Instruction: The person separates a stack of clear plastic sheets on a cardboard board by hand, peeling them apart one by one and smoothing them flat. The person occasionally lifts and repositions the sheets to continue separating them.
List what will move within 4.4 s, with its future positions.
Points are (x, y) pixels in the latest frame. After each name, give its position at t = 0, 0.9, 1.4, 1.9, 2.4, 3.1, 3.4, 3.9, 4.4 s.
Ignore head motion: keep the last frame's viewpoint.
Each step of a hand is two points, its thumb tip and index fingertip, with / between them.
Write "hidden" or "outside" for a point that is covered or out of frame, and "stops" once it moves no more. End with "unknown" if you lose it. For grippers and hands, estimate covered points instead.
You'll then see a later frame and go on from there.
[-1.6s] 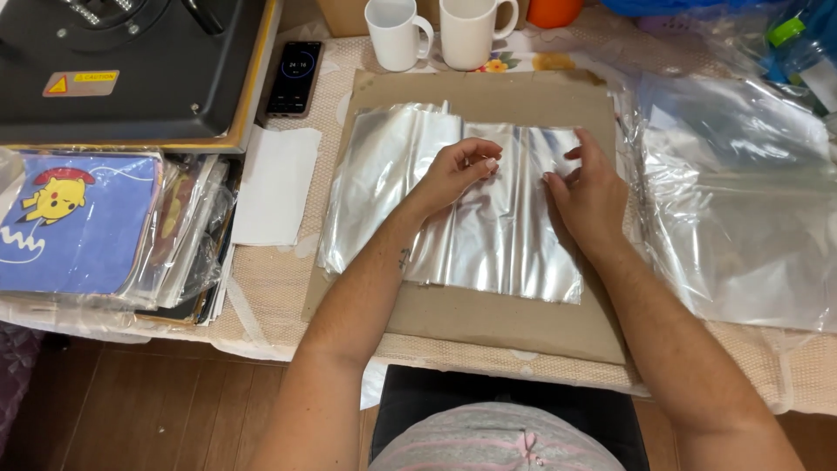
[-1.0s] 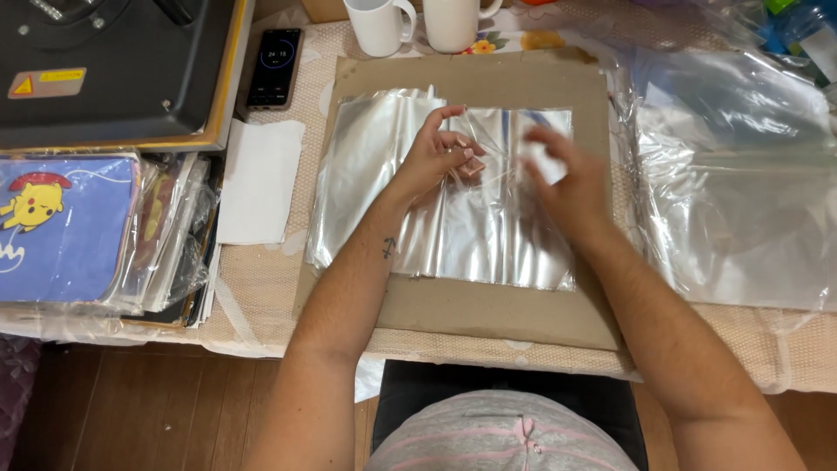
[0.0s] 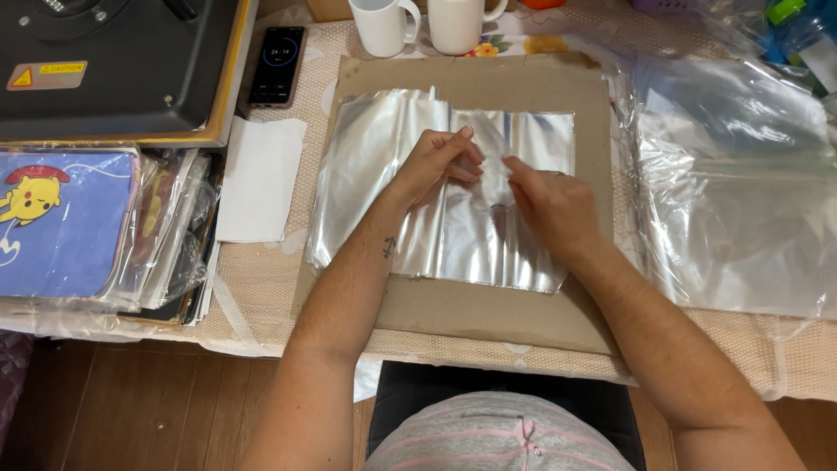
left hand: (473, 128)/(483, 160) (470, 148)/(471, 115) (483, 138)/(488, 154) (480, 150)/(479, 154) (473, 144)/(470, 147) (475, 159)/(485, 125) (471, 157)/(483, 133) (486, 142)/(488, 152) (479, 156)/(474, 155)
right hand: (516, 179)/(509, 165) (544, 164)/(558, 123) (518, 180)/(511, 165) (529, 162)/(542, 147) (542, 156)/(543, 152) (532, 161)/(559, 120) (540, 163)/(556, 118) (518, 182)/(514, 165) (526, 171)/(529, 165)

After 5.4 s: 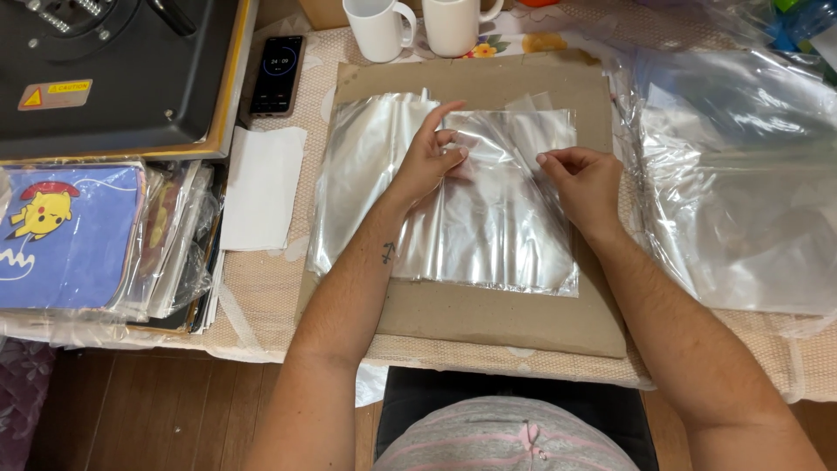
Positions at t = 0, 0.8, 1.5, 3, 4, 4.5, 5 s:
left hand: (467, 153)/(462, 105) (477, 154)/(478, 150) (468, 152)/(455, 128) (479, 154)/(476, 152) (476, 145)/(462, 159) (461, 143)/(450, 153) (443, 154)/(454, 132)
right hand: (542, 156)/(544, 155) (501, 185)/(511, 169) (534, 162)/(545, 130) (530, 155)/(541, 134) (495, 202)/(479, 181) (521, 172)/(540, 117) (524, 169)/(542, 117)

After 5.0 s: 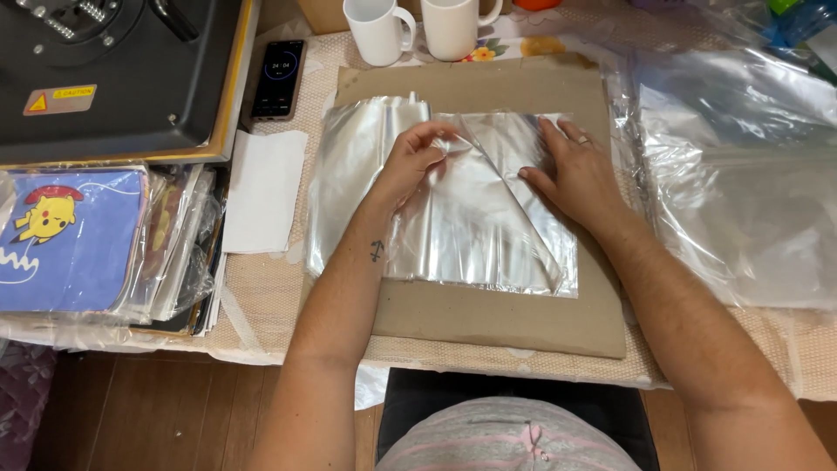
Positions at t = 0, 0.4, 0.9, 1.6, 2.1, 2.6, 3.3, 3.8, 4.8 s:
left hand: (444, 156)/(455, 134) (459, 129)/(470, 153) (471, 155)/(470, 159) (455, 158)/(469, 137) (464, 131)/(469, 154) (473, 165)/(470, 160) (461, 132)/(470, 155) (454, 148)/(446, 134) (470, 153)/(467, 158)
right hand: (524, 171)/(542, 119) (527, 172)/(528, 138) (524, 154)/(529, 130) (533, 161)/(545, 150) (517, 176)/(521, 175) (511, 171)/(530, 170) (487, 203)/(483, 200) (531, 163)/(546, 122) (497, 208)/(469, 194)

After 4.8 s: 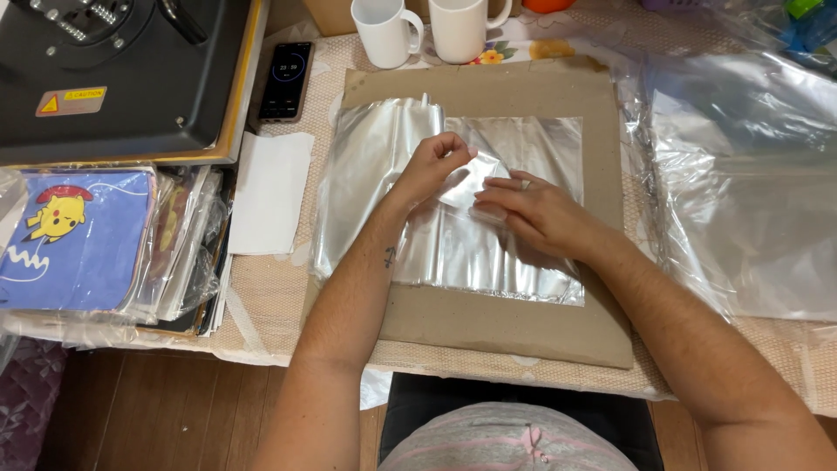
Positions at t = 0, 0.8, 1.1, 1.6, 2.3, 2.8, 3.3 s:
stack of clear plastic sheets: (493, 213) (497, 210) (494, 213) (497, 210) (495, 210) (481, 211) (476, 198)
left hand: (477, 156)/(474, 161) (471, 134)/(479, 151) (477, 138)/(482, 163) (464, 134)/(457, 157) (465, 135)/(456, 155) (421, 108)/(455, 103) (376, 213)/(341, 162)
right hand: (504, 212)/(475, 197) (550, 160)/(563, 121) (502, 200)/(484, 175) (557, 156)/(585, 107) (555, 141)/(542, 157) (528, 219)/(533, 188) (537, 170)/(542, 184)

